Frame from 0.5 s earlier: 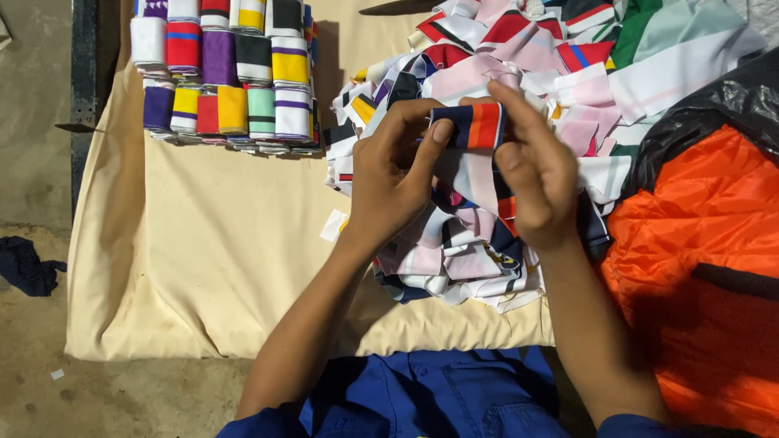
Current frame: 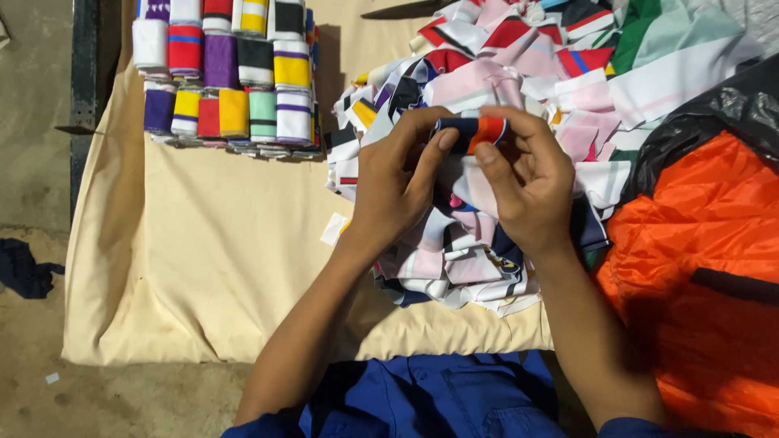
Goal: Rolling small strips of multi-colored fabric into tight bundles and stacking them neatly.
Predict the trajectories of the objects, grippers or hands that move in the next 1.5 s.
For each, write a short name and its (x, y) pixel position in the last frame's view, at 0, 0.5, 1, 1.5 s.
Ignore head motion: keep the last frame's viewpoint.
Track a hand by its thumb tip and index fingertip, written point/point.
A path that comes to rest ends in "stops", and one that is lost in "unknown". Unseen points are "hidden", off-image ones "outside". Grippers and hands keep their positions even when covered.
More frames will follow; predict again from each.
navy and orange fabric roll with pale pink tail: (471, 133) (497, 117) (565, 28) (552, 51)
left hand: (449, 132)/(451, 123) (496, 194)/(486, 139) (501, 318)/(523, 277) (467, 177)/(459, 171)
right hand: (485, 145)/(490, 111) (516, 130)/(525, 116) (578, 48)/(585, 41) (560, 75)/(565, 56)

